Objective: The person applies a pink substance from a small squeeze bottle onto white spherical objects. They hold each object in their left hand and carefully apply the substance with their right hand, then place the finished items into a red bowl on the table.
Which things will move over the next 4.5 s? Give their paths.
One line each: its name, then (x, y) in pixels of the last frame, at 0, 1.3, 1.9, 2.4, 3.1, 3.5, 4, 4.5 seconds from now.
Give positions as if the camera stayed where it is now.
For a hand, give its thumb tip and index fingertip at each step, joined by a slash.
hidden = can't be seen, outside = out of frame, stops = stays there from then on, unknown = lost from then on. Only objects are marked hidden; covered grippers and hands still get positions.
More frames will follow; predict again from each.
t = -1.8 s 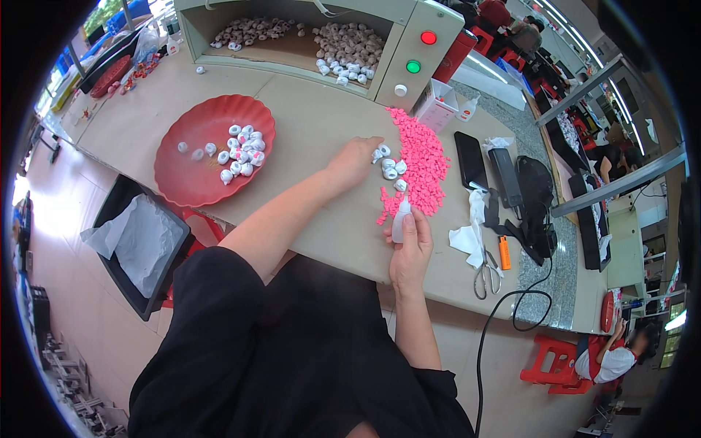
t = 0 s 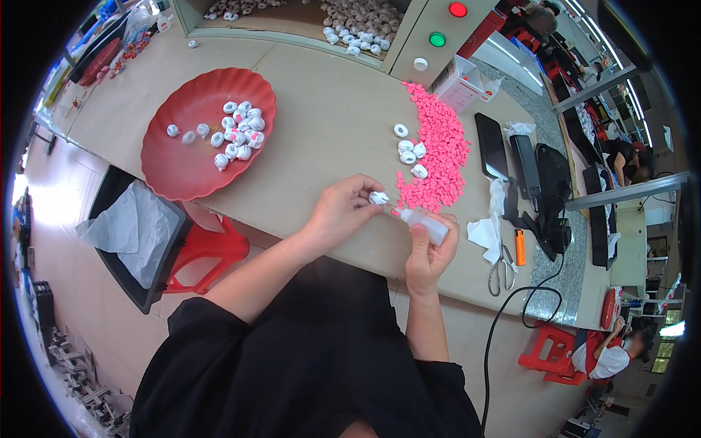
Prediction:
small translucent squeeze bottle: (426, 226) (423, 230) (426, 229) (467, 228) (453, 219) (440, 230) (427, 228) (424, 223)
small white rounded piece: hidden (377, 197) (377, 198) (376, 196) (390, 206) (391, 207) (393, 215) (387, 212)
tiny pink piece: hidden hidden hidden hidden hidden (411, 215) (396, 221) (394, 214)
right hand: (417, 226)/(428, 217) (410, 227)/(427, 220) (418, 226)/(431, 219) (467, 225)/(476, 212) (440, 215)/(442, 209) (415, 218)/(416, 213) (401, 220)/(407, 217) (398, 213)/(402, 208)

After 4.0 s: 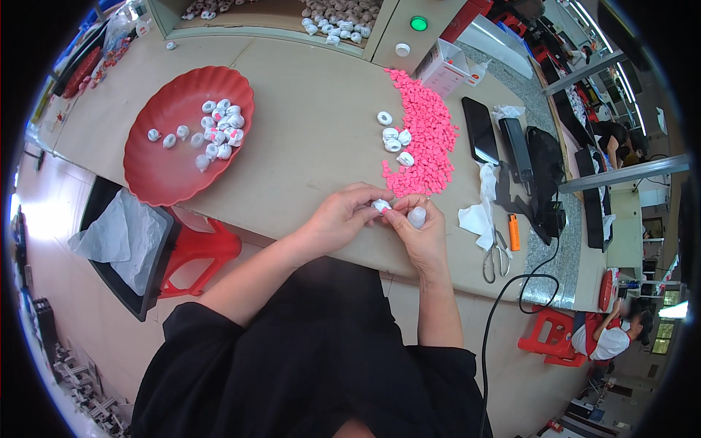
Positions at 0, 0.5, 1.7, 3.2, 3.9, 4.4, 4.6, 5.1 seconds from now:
small translucent squeeze bottle: (416, 217) (413, 212) (411, 215) (436, 200) (411, 220) (406, 221) stops
small white rounded piece: (392, 145) (392, 145) (392, 145) (379, 160) (358, 191) stops
tiny pink piece: (383, 211) (381, 205) (380, 197) hidden hidden hidden hidden hidden
left hand: (376, 211)/(391, 197) (375, 207)/(385, 198) (377, 197)/(385, 189) (382, 168)/(380, 149) (360, 198)/(360, 183) stops
right hand: (389, 211)/(395, 207) (385, 203)/(389, 198) (387, 202)/(386, 197) (430, 201)/(437, 189) (403, 220)/(416, 209) (395, 222)/(410, 210) stops

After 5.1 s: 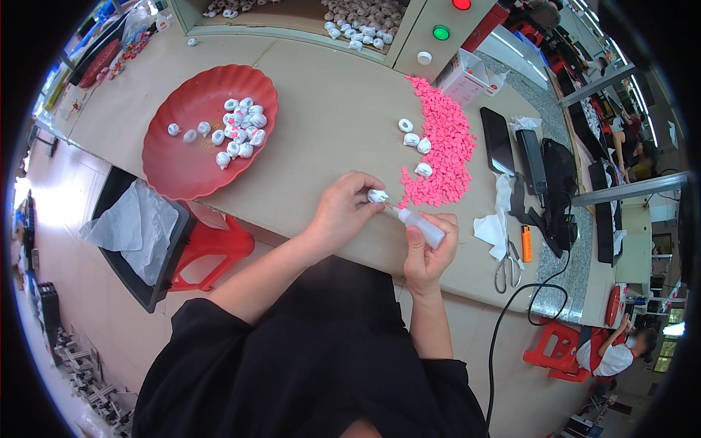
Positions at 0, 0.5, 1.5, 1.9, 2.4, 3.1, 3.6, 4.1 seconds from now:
small translucent squeeze bottle: (423, 228) (420, 230) (420, 231) (466, 218) (469, 214) (457, 220) (421, 215) (419, 210)
tiny pink piece: hidden hidden hidden hidden hidden (431, 204) (391, 209) (389, 202)
left hand: (378, 204)/(379, 189) (380, 203)/(378, 189) (379, 203)/(377, 187) (375, 201)/(375, 183) (376, 202)/(376, 184) (380, 205)/(389, 186) (383, 209)/(397, 196) (383, 205)/(393, 195)
right hand: (410, 227)/(426, 217) (403, 227)/(425, 218) (404, 229)/(425, 220) (460, 217)/(470, 207) (454, 216)/(462, 203) (434, 212)/(434, 208) (395, 211)/(400, 206) (393, 204)/(396, 201)

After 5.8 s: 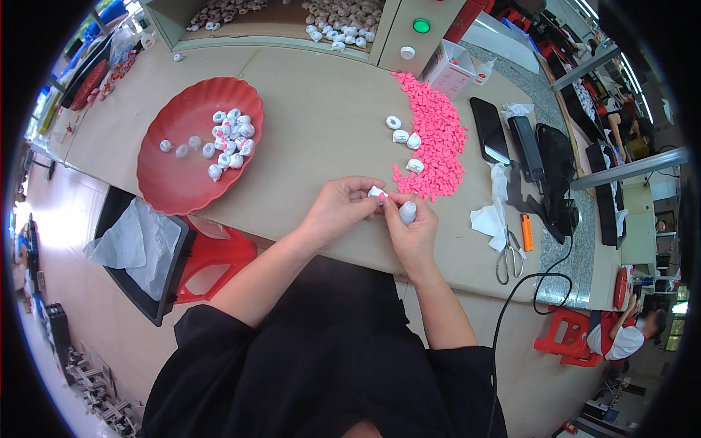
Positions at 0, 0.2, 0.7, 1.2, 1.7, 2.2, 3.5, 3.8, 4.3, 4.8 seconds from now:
small translucent squeeze bottle: (407, 212) (407, 216) (414, 203) (440, 205) (446, 209) (420, 225) (415, 226) stops
small white rounded piece: (377, 193) (378, 194) (237, 133) hidden hidden hidden hidden hidden hidden hidden
small white rounded piece: (415, 165) (415, 165) (415, 165) (417, 162) (369, 193) (365, 197) stops
tiny pink piece: (382, 197) (382, 200) (243, 131) hidden hidden hidden hidden hidden hidden hidden
left hand: (380, 198)/(383, 188) (380, 200)/(384, 189) (242, 141)/(233, 127) (422, 169)/(419, 156) (372, 199)/(378, 186) (366, 206)/(371, 190) stops
right hand: (388, 200)/(387, 198) (387, 203)/(387, 199) (402, 202)/(412, 191) (446, 198)/(449, 189) (444, 206)/(449, 197) (406, 227)/(423, 215) (397, 227)/(419, 216) stops

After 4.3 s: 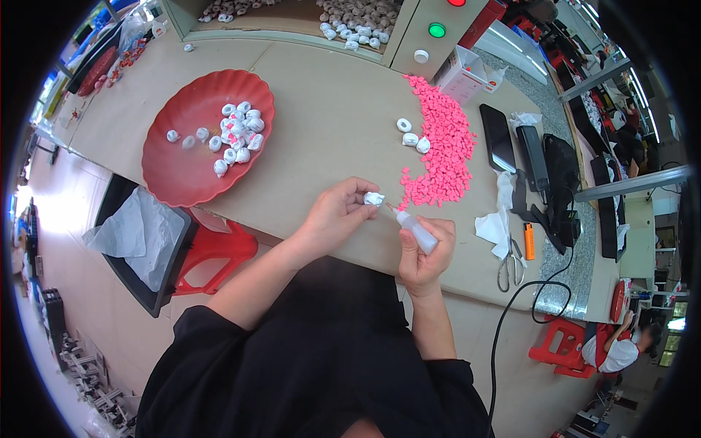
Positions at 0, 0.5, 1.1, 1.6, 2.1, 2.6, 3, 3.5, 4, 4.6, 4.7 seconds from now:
small translucent squeeze bottle: (418, 232) (421, 231) (473, 218) (465, 212) (458, 216) (428, 213) (413, 216) (413, 211) (408, 217) (414, 206) (415, 206)
tiny pink piece: hidden hidden hidden hidden (438, 203) (399, 207) (381, 210) (381, 209) (378, 205) (382, 198) (383, 197)
right hand: (401, 229)/(423, 222) (403, 230)/(425, 221) (474, 221)/(477, 210) (459, 214)/(467, 202) (440, 207)/(446, 204) (403, 209)/(402, 205) (386, 211)/(386, 208) (384, 209)/(391, 204) (383, 210)/(383, 205) (389, 201)/(387, 198) (389, 201)/(386, 199)

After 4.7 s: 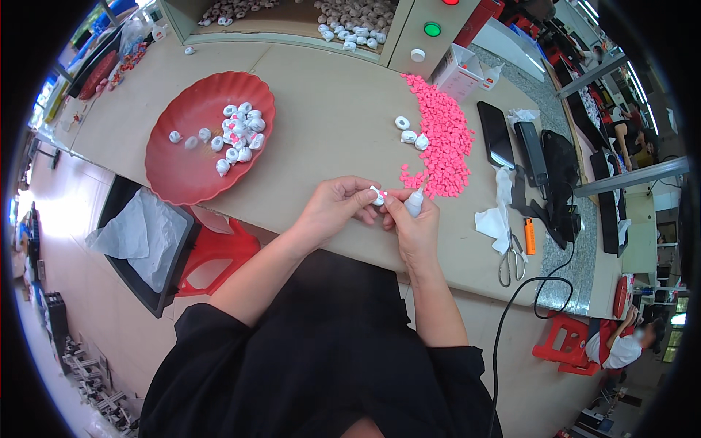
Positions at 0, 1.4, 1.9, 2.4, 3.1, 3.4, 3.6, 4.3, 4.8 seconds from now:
small translucent squeeze bottle: (414, 201) (422, 202) (429, 203) (459, 205) (427, 220) (424, 220) (424, 221) (422, 220) (418, 223)
small white rounded piece: (377, 195) (326, 159) hidden hidden hidden hidden hidden hidden hidden
small white rounded piece: (422, 142) (422, 142) (420, 143) (377, 182) (376, 193) stops
tiny pink piece: (382, 194) (333, 155) hidden hidden hidden hidden hidden hidden hidden
left hand: (374, 194)/(379, 190) (318, 162)/(319, 153) (406, 144)/(415, 132) (377, 183)/(383, 176) (375, 201)/(380, 184) stops
right hand: (388, 197)/(386, 195) (399, 193)/(401, 187) (435, 197)/(431, 184) (460, 202)/(462, 196) (414, 221)/(430, 212) (412, 220)/(428, 212) (411, 221)/(427, 211) (407, 220)/(427, 211) (402, 221)/(424, 211)

